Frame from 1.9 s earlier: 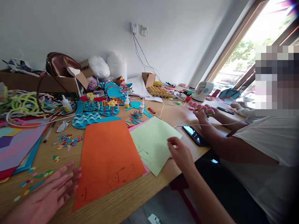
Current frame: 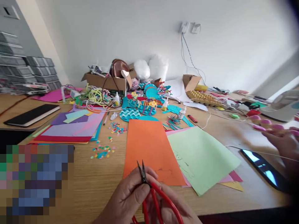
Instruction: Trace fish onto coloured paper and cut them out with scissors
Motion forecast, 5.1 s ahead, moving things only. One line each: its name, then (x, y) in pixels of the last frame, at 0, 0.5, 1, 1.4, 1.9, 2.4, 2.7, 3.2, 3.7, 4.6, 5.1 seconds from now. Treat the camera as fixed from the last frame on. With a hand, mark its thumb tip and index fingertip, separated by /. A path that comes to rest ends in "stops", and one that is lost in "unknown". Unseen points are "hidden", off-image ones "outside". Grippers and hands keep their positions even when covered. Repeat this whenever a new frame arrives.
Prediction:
red-handled scissors: (150, 190) (176, 176) (191, 168) (191, 167) (193, 166) (194, 166) (191, 167) (195, 181) (195, 186) (180, 183) (170, 179)
left hand: (152, 184)/(159, 191) (120, 161)/(127, 152) (114, 161)/(115, 150) (115, 158)/(114, 148) (120, 160)/(118, 149) (119, 164)/(117, 150) (120, 163)/(116, 150) (112, 170)/(108, 154) (111, 171)/(111, 158) (128, 171)/(123, 154) (134, 167)/(128, 155)

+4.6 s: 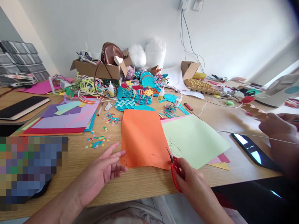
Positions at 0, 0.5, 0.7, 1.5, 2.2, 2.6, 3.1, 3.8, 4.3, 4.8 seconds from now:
orange paper sheet with fish outlines: (143, 138) (145, 137) (145, 138) (148, 138) (147, 135) (145, 134) (147, 138) (152, 142) (156, 145) (153, 142)
red-handled scissors: (173, 166) (164, 163) (161, 159) (186, 158) (167, 152) (171, 145) (171, 147) (209, 151) (205, 171) (184, 209)
left hand: (122, 157)/(118, 143) (128, 153)/(123, 143) (128, 155)/(123, 143) (124, 161)/(119, 143) (126, 160)/(123, 145) (125, 161)/(124, 146) (124, 161)/(126, 148) (152, 188)/(159, 177) (166, 166)/(162, 161) (166, 159)/(158, 147)
right hand: (172, 168)/(176, 173) (168, 168)/(166, 164) (165, 161)/(163, 157) (177, 157)/(179, 158) (165, 156)/(167, 151) (171, 147)/(171, 143) (167, 145)/(168, 147) (190, 148)/(194, 149) (194, 168)/(193, 169) (175, 197)/(175, 215)

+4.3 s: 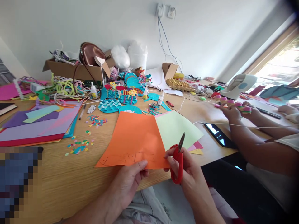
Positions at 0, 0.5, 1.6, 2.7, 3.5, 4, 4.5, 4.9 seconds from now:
orange paper sheet with fish outlines: (136, 141) (135, 138) (129, 138) (129, 140) (129, 140) (129, 141) (127, 139) (124, 143)
red-handled scissors: (178, 157) (164, 193) (155, 177) (155, 176) (155, 174) (156, 173) (174, 198) (154, 179)
left hand: (148, 159)/(145, 155) (148, 152)/(142, 143) (142, 150)/(137, 142) (143, 153)/(138, 148) (144, 157)/(138, 147) (142, 157)/(138, 148) (137, 158)/(132, 145) (126, 163)/(122, 158)
right hand: (169, 156)/(170, 157) (156, 185)/(158, 201) (149, 169)/(150, 186) (149, 168)/(149, 185) (151, 165)/(150, 182) (150, 165)/(149, 182) (166, 191)/(171, 211) (147, 172)/(150, 189)

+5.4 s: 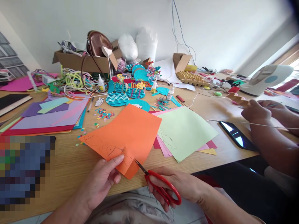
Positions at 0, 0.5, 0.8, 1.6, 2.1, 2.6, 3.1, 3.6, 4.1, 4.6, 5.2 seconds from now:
orange paper sheet with fish outlines: (127, 137) (127, 137) (129, 137) (130, 137) (130, 137) (131, 137) stops
red-handled scissors: (155, 181) (151, 180) (151, 178) (149, 174) (148, 175) (152, 177) (148, 174) (153, 175) (149, 175) (144, 171) (144, 173)
left hand: (125, 157)/(124, 152) (120, 159)/(122, 151) (121, 160)/(123, 150) (121, 160)/(123, 150) (121, 159)/(124, 149) (123, 157)/(126, 147) (121, 158)/(124, 149) (122, 156)/(124, 146) (118, 157)/(121, 144) (119, 157)/(122, 144) (120, 158)/(124, 147)
right hand: (147, 174)/(151, 191) (141, 173)/(146, 191) (141, 171)/(146, 188) (140, 170)/(145, 185) (140, 170)/(146, 186) (143, 170)/(147, 188) (140, 167)/(142, 187) (142, 170)/(149, 189) (138, 169)/(145, 191) (136, 163)/(137, 186) (137, 165)/(140, 187)

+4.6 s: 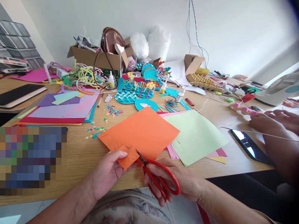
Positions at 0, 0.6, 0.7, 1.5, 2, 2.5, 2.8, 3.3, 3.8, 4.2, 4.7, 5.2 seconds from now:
orange paper sheet with fish outlines: (143, 136) (143, 135) (142, 136) (141, 136) (143, 136) (145, 136) (145, 136) (144, 136) (144, 136) (144, 137) (148, 139) (148, 139)
red-handled scissors: (154, 171) (154, 173) (154, 173) (159, 171) (159, 170) (152, 167) (150, 166) (149, 163) (147, 161) (148, 162) (148, 159) (147, 158)
left hand: (128, 154)/(130, 141) (128, 155)/(133, 145) (129, 154)/(133, 145) (132, 153)/(133, 147) (131, 153)/(136, 145) (134, 154)/(139, 148) (133, 154)/(138, 148) (134, 157)/(142, 151) (131, 154)/(138, 150) (128, 144)/(132, 140) (132, 147)/(134, 145) (130, 147)/(134, 146)
right hand: (147, 162)/(146, 185) (148, 164)/(149, 186) (148, 163)/(150, 186) (151, 162)/(154, 185) (151, 163)/(153, 186) (145, 158)/(144, 178) (144, 158)/(145, 178) (143, 155)/(144, 176) (142, 154)/(144, 173) (142, 154)/(144, 174) (142, 153)/(149, 174) (141, 152)/(147, 175)

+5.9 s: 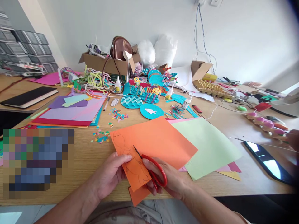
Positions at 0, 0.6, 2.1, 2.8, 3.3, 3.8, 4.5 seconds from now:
orange paper sheet with fish outlines: (154, 149) (152, 148) (150, 148) stops
red-handled scissors: (149, 164) (148, 166) (143, 160) stops
left hand: (134, 155)/(140, 153) (130, 149)/(132, 148) (129, 153)/(132, 150) (128, 150)/(132, 148) (127, 149)/(130, 147) stops
right hand: (143, 158)/(146, 177) (141, 159)/(142, 179) (135, 154)/(141, 171) (135, 152)/(141, 168) (136, 155)/(140, 172) (134, 154)/(137, 170) (134, 152)/(137, 170)

